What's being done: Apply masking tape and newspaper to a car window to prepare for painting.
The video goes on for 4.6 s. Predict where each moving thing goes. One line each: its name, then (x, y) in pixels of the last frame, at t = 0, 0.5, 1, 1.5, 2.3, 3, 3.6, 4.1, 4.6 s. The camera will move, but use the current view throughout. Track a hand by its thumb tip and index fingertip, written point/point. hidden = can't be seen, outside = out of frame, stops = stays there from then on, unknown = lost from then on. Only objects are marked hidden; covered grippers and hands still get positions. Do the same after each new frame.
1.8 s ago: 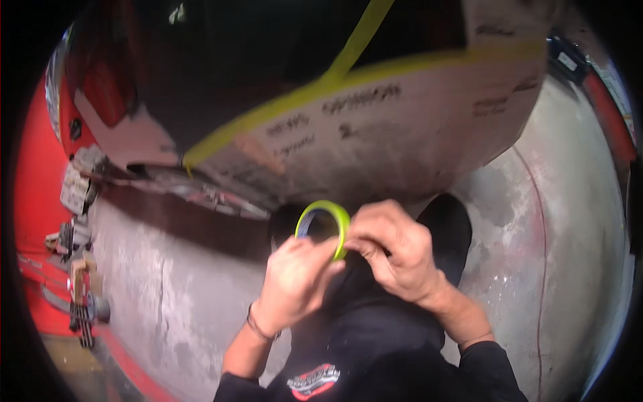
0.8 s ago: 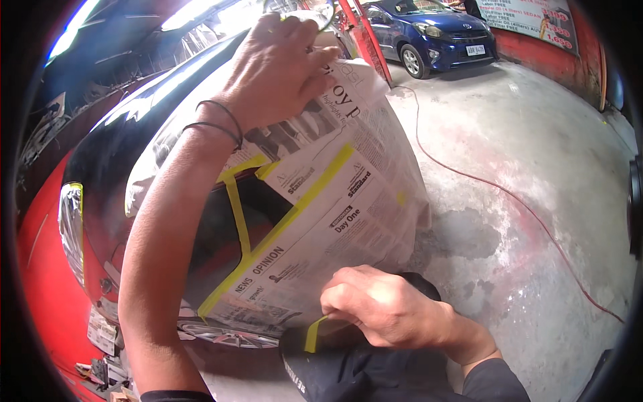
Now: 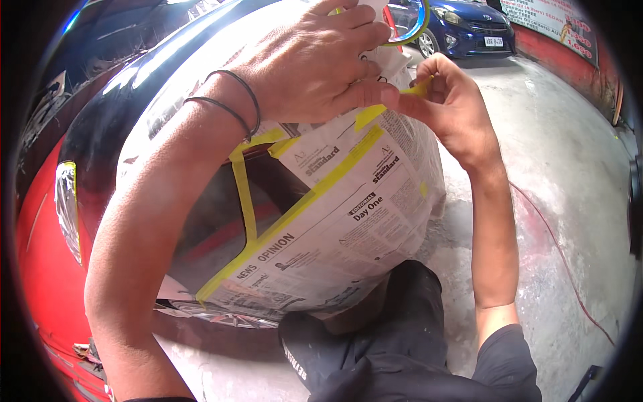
roll of yellow masking tape: (402, 20) (411, 22) (447, 112) (315, 298) (281, 302) (320, 339) (330, 300) (385, 291) (379, 294)
short strip of yellow tape: (387, 105) (366, 96) (363, 100) stops
left hand: (372, 95)/(361, 77) (358, 104)/(375, 72) (448, 167)/(469, 141) (326, 324)/(295, 288) (307, 329)/(292, 309) (339, 358)/(333, 342) (330, 335)/(319, 314) (302, 215)/(293, 223) (295, 204)/(283, 215)
right hand: (387, 101)/(413, 85) (369, 87)/(376, 63) (454, 152)/(474, 120) (334, 323)/(324, 310) (299, 321)/(291, 296) (332, 347)/(334, 334) (355, 310)/(354, 276) (399, 301)/(402, 278) (395, 302)/(395, 281)

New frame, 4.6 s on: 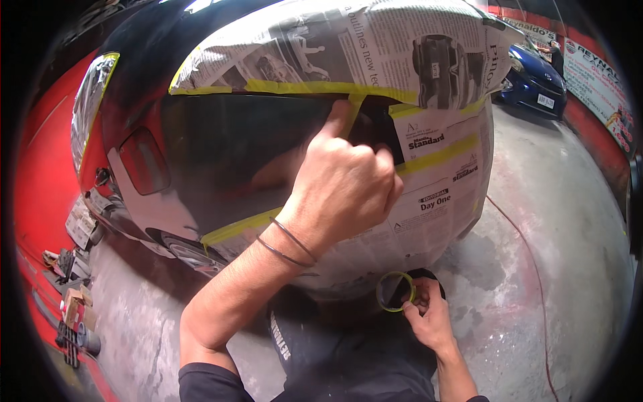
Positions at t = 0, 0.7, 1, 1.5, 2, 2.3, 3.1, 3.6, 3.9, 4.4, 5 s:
roll of yellow masking tape: (396, 291) (399, 287) (396, 295) (401, 298) (343, 289) (313, 287) (353, 313) (360, 313) (362, 313) (362, 311) (354, 311)
left hand: (380, 172)/(362, 178) (395, 160)/(380, 175) (416, 164)/(397, 172) (383, 263)/(378, 262) (374, 311)/(375, 288) (346, 312)/(343, 293) (361, 321)/(361, 307) (363, 321)/(365, 307) (364, 320)/(366, 306) (366, 319)/(367, 306) (360, 319)/(362, 306)
right hand: (408, 304)/(415, 283) (415, 300)/(425, 274) (411, 308)/(421, 285) (416, 310)/(427, 288) (378, 300)/(383, 275) (341, 307)/(346, 281) (379, 138)/(376, 108) (359, 142)/(371, 115) (293, 154)/(291, 154) (368, 109)/(383, 104) (374, 119)/(380, 109)

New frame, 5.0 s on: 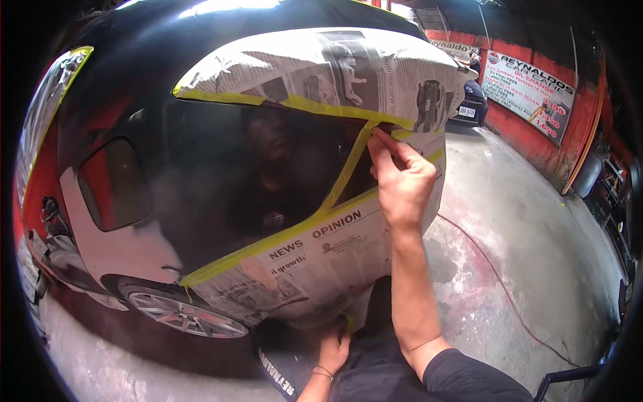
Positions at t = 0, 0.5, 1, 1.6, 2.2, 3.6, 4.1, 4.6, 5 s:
roll of yellow masking tape: (347, 325) (346, 325) (321, 287) (332, 286) (282, 257) (304, 382) stops
long strip of yellow tape: hidden hidden hidden hidden (350, 256) (326, 285) (321, 150) (306, 120) (319, 124)
left hand: (350, 333)/(346, 321) (349, 332)/(343, 319) (329, 315)/(322, 289) (341, 314)/(356, 287) (308, 301)/(318, 268) (333, 297)/(291, 249) (220, 198)/(218, 186) (198, 119)/(195, 106) (216, 114)/(227, 104)
right hand: (371, 141)/(372, 134) (377, 131)/(386, 129) (355, 267)/(352, 250) (368, 277)/(370, 273) (362, 250)/(381, 242) (356, 240)/(370, 223) (427, 125)/(438, 102) (388, 155)/(398, 150) (402, 152)/(406, 152)

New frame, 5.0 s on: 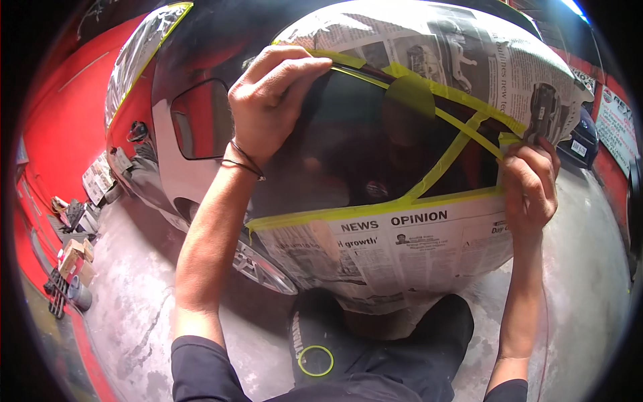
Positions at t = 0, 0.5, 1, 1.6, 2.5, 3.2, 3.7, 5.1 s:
long strip of yellow tape: (422, 104) (431, 105) (409, 88) (411, 81) (435, 87) (445, 94) (408, 85) (395, 81)
left hand: (315, 72)/(326, 64) (323, 78)/(337, 67) (301, 67)/(305, 54) (309, 54)/(293, 51) (441, 90)/(477, 35) (459, 115)/(493, 85) (431, 163)/(462, 120) (315, 93)/(313, 54)
right hand: (506, 162)/(510, 161) (512, 161)/(513, 157) (496, 142)/(500, 137) (490, 139)/(496, 129) (492, 136)/(496, 127) (490, 134)/(497, 129) (491, 135)/(500, 127) (376, 55)/outside

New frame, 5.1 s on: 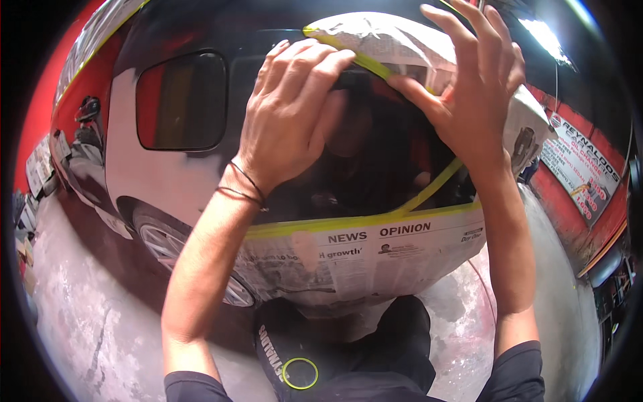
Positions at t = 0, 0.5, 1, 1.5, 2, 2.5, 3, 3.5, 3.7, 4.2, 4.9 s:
left hand: (334, 95)/(348, 55) (321, 373)/(317, 361) (321, 276)/(329, 267) (356, 309)/(354, 309) (268, 74)/(358, 77) (205, 51)/(291, 15) (231, 26)/(333, 16) (378, 122)/(346, 138) (339, 141)/(314, 146) (313, 115)/(287, 119) (330, 142)/(306, 149)
right hand: (400, 74)/(435, 16) (359, 52)/outside (360, 57)/(355, 23) (341, 46)/(338, 15) (313, 385)/(293, 371) (310, 383)/(292, 369) (309, 382)/(290, 368) (308, 381)/(290, 367) (307, 382)/(289, 368) (306, 385)/(289, 370) (305, 386)/(289, 374)

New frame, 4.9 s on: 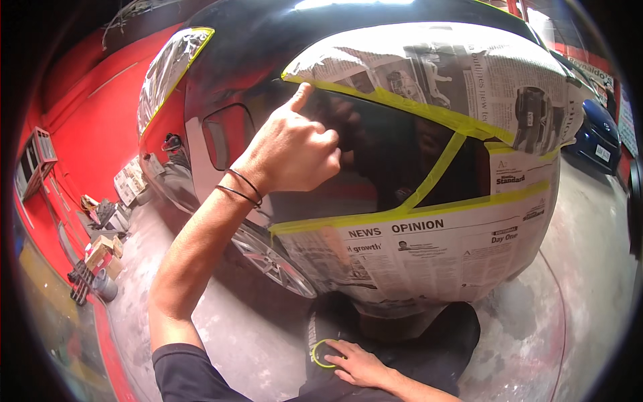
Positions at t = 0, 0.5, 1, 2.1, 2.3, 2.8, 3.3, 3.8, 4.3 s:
roll of yellow masking tape: (327, 354) (360, 343) (376, 274) (461, 314) (456, 328) (455, 334) (420, 321) (367, 300) (366, 328)
left hand: (329, 154)/(313, 162) (389, 312)/(388, 298) (373, 296)/(373, 288) (354, 151)/(433, 146) (359, 155)/(433, 144) (368, 129)/(432, 115) (403, 334)/(411, 327) (363, 326)/(366, 316) (359, 356)/(368, 345)
right hand: (338, 373)/(326, 359) (366, 359)/(361, 350) (465, 174)/(482, 161) (474, 317)/(469, 305) (465, 325)/(461, 320) (465, 331)/(460, 324) (430, 306)/(431, 289) (366, 328)/(384, 297) (374, 346)/(382, 333)

